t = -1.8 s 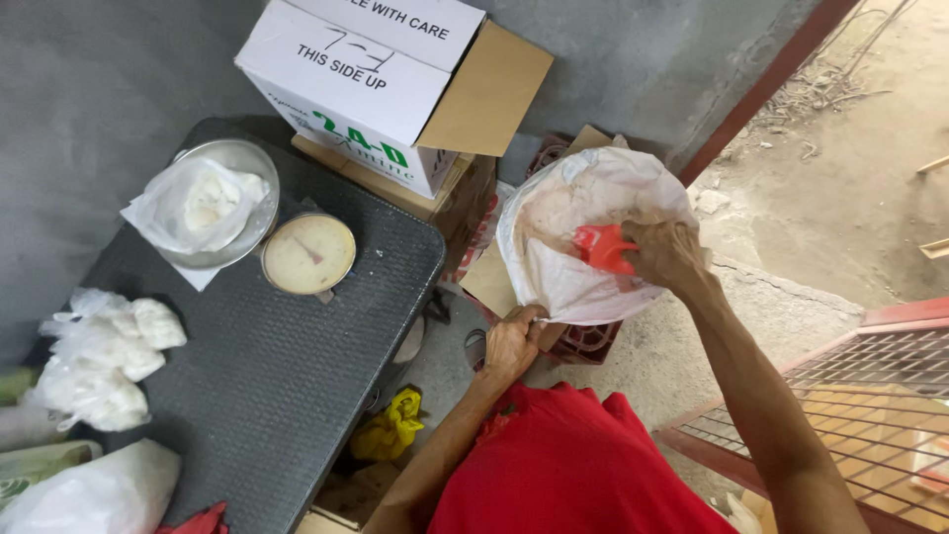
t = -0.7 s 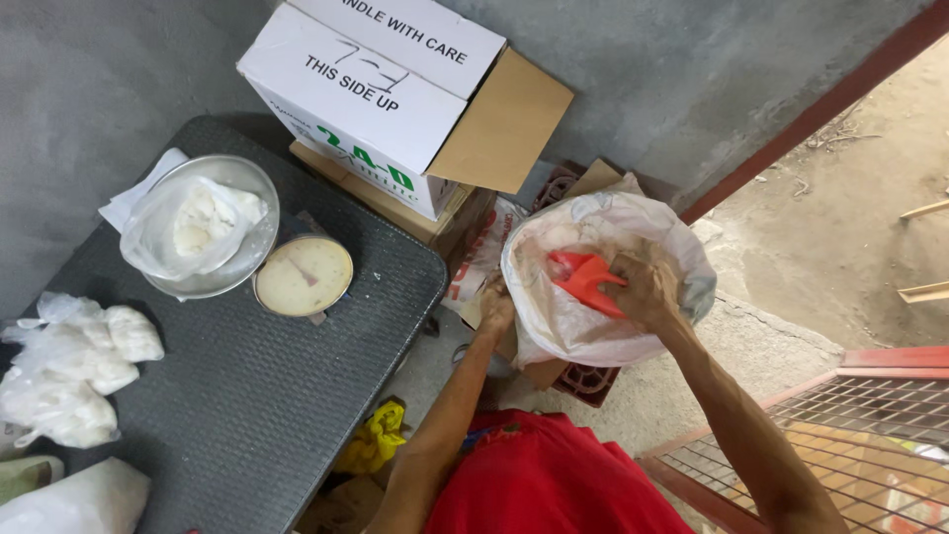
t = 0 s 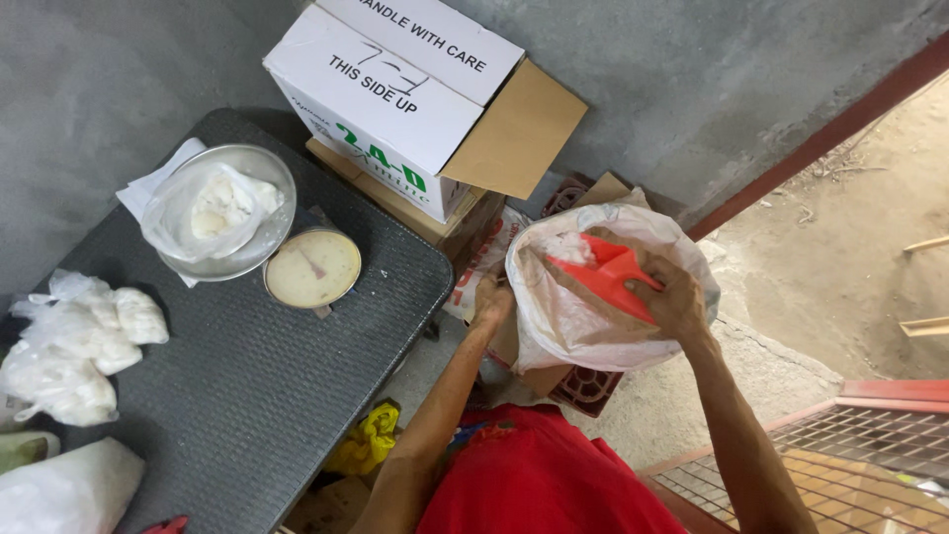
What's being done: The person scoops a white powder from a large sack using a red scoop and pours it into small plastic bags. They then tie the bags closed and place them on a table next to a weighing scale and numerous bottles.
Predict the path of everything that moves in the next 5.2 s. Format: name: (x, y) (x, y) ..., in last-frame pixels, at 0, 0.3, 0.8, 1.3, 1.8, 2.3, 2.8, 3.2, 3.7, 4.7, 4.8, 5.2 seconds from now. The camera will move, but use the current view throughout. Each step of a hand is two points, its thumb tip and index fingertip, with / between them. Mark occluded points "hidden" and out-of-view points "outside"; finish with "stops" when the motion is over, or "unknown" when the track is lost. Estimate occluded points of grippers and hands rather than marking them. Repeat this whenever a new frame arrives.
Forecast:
red plastic scoop: (608, 274) (620, 282) (617, 262) (559, 241) (321, 199) (215, 182) (167, 180) (180, 170) (182, 170) (602, 253) (628, 276) (622, 266)
small clear plastic bag of white powder: (212, 208) (212, 208) (212, 208) (212, 208) (192, 191) (240, 185) (227, 190) (224, 188) (217, 186) (192, 194) stops
left hand: (510, 275)/(510, 261) (499, 274)/(500, 256) (481, 310)/(468, 284) (398, 301)/(388, 276) (118, 220)/(67, 198) (155, 176)/(165, 173) (147, 171)/(155, 157) (149, 170)/(156, 154) (147, 169)/(139, 149) (405, 271)/(384, 243) (462, 294)/(445, 266) (536, 320)/(522, 293)
right hand: (628, 283)/(640, 268) (639, 293)/(652, 288) (643, 281)/(656, 276) (595, 263)/(612, 264) (351, 202)/(364, 196) (232, 184)/(242, 160) (192, 181)/(186, 155) (205, 170)/(180, 144) (214, 174)/(215, 149) (632, 267)/(647, 257) (653, 286)/(669, 276) (634, 276)/(644, 261)

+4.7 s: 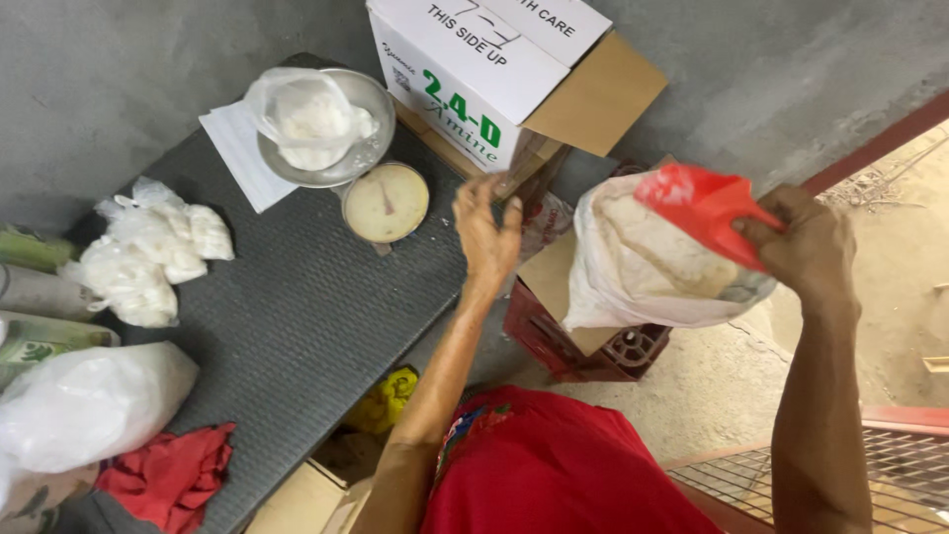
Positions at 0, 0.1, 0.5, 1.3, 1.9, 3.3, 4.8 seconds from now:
red plastic scoop: (709, 211) (721, 244) (707, 243) (678, 261) (647, 238) (613, 192) (338, 64)
left hand: (516, 205)/(502, 175) (561, 237)/(550, 208) (620, 276)/(610, 248) (624, 261)/(605, 236) (608, 267)/(585, 230) (524, 252)/(507, 224) (277, 98)/(258, 79)
right hand: (739, 225)/(755, 217) (745, 254)/(762, 247) (713, 253)/(725, 240) (690, 265)/(699, 248) (649, 233)/(662, 223) (646, 194)/(660, 187) (379, 77)/(389, 59)

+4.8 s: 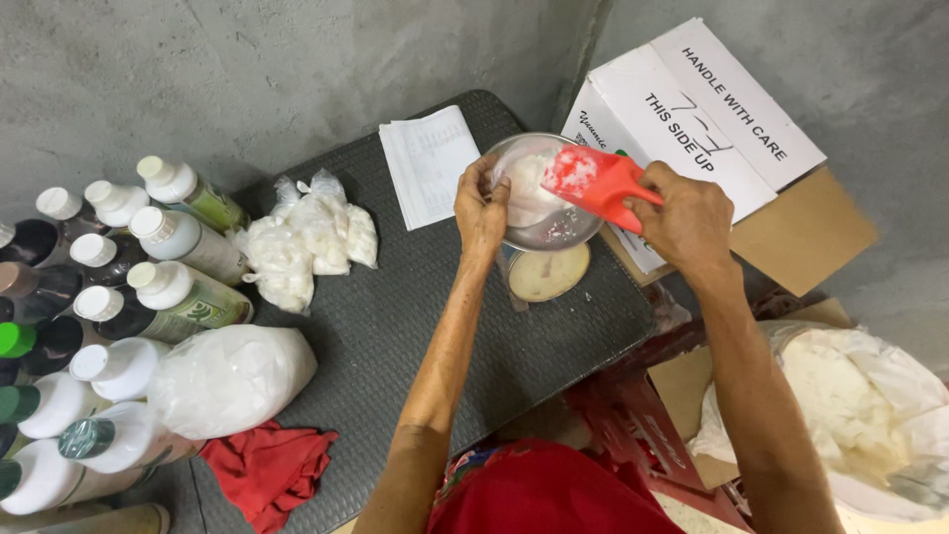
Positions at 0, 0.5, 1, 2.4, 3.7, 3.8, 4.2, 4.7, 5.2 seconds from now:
red plastic scoop: (598, 182) (740, 243) (866, 420) (809, 370) stops
small clear plastic bag of white powder: (528, 190) (516, 186) (516, 186) (516, 186) (515, 141) (487, 157) (424, 302) (433, 326) (426, 330)
left hand: (505, 181)/(493, 157) (538, 248)/(518, 218) (809, 425)/(825, 407) (541, 290)/(518, 262) (459, 150)/(472, 143) (431, 164)/(450, 161) (385, 301)/(395, 296) (393, 329)/(400, 335) (388, 324)/(389, 332)
right hand: (627, 201)/(644, 187) (794, 283)/(812, 283) (923, 446)/(942, 440) (645, 254)/(643, 222) (563, 109)/(550, 92) (533, 129)/(522, 114) (443, 273)/(445, 269) (453, 283)/(452, 274) (470, 272)/(467, 263)

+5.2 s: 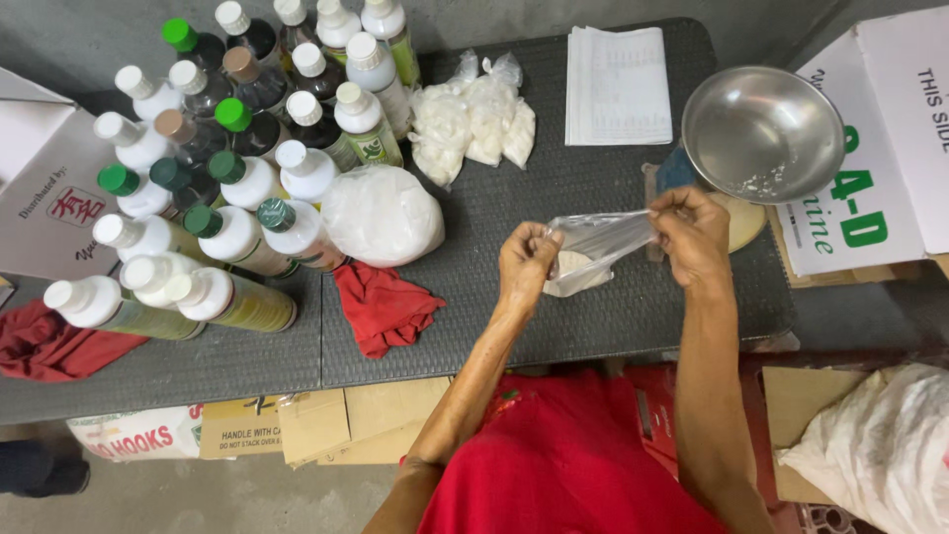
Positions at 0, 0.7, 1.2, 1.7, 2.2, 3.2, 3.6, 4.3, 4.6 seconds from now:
small clear plastic bag of white powder: (587, 255) (579, 263) (589, 260) (595, 262) (599, 256) (593, 264) (581, 286) (600, 297) (583, 284)
left hand: (559, 235)/(555, 242) (633, 255)/(629, 252) (556, 292)/(534, 244) (575, 289)/(560, 263) (585, 284)/(567, 259) (587, 281)/(585, 255) (599, 296)/(594, 269) (600, 297)/(595, 279) (579, 289)/(573, 276)
right hand: (655, 216)/(658, 205) (577, 265)/(570, 247) (582, 267)/(581, 247) (595, 266)/(593, 255) (591, 262)/(589, 261) (606, 215)/(607, 213) (577, 290)/(566, 257) (611, 271)/(610, 286) (605, 274)/(608, 287)

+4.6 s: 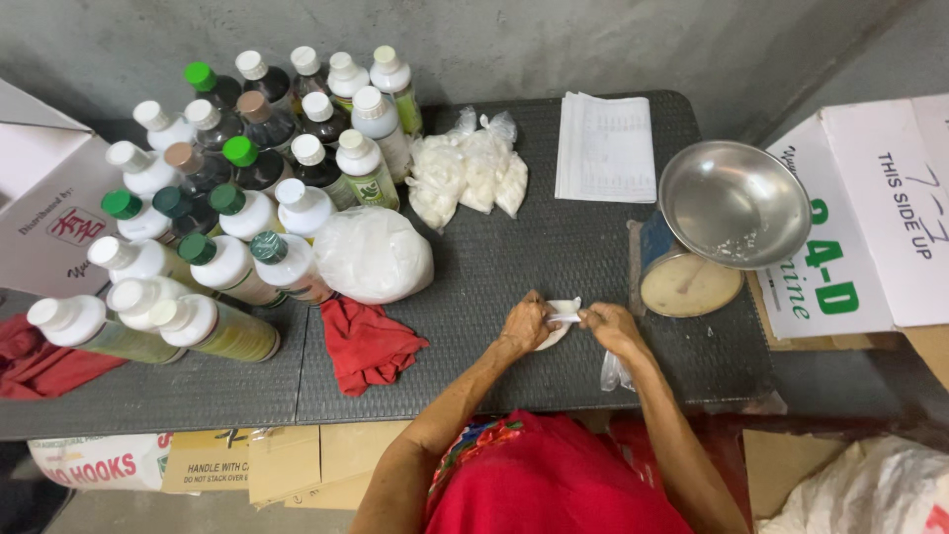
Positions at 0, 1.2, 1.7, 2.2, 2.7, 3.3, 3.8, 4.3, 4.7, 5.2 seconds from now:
small clear plastic bag of white powder: (560, 322) (589, 397) (532, 325) (542, 319) (538, 315) (545, 326) (542, 328) (545, 324) stops
left hand: (557, 327)/(552, 314) (587, 370)/(597, 361) (529, 321)/(531, 320) (531, 321)/(537, 308) (535, 322)/(536, 311) (542, 317)/(549, 317) (541, 316)/(545, 313) (535, 311)/(539, 314) (535, 307)/(537, 304) (542, 305)/(542, 308)
right hand: (582, 313)/(584, 326) (591, 317)/(585, 319) (533, 345)/(536, 347) (551, 309)/(550, 301) (542, 326)/(545, 318) (553, 315)/(549, 314) (547, 315)/(545, 312) (548, 316)/(548, 313) (551, 316)/(551, 308) (555, 305)/(554, 302)

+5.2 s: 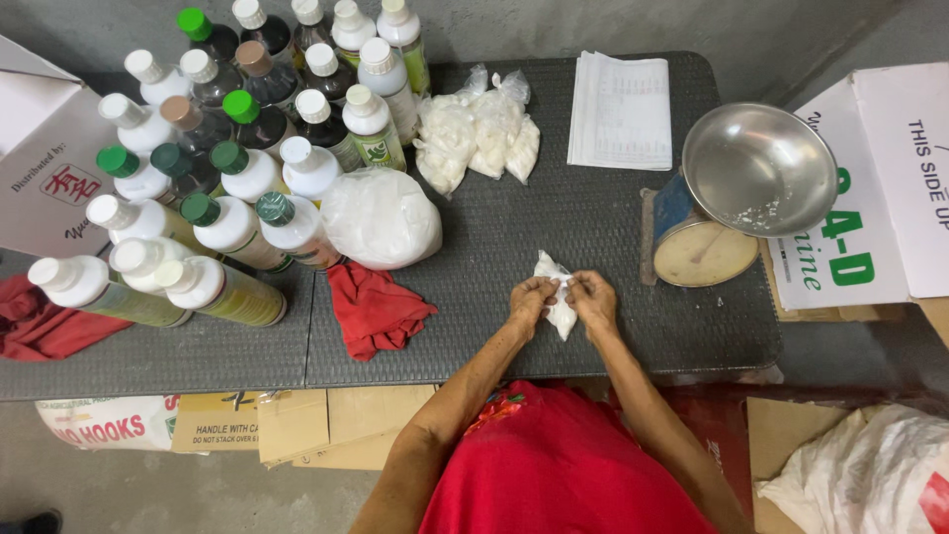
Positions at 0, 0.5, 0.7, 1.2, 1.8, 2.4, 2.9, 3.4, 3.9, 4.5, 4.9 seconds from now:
left hand: (557, 281)/(556, 284) (554, 273)/(554, 278) (546, 269)/(550, 270) (552, 279)/(553, 288) (551, 273)/(553, 275) (541, 271)/(549, 273) (559, 280)/(556, 274) (563, 291)/(557, 277) (550, 294)/(552, 276) (560, 290)/(546, 277) (551, 284)/(535, 282)
right hand: (569, 282)/(569, 279) (564, 298)/(565, 290) (573, 290)/(571, 283) (569, 283)/(572, 280) (564, 283)/(560, 280) (564, 286)/(568, 278) (567, 284)/(563, 277) (569, 284)/(572, 282) (580, 305)/(585, 301) (573, 280)/(573, 278) (562, 280)/(560, 279)

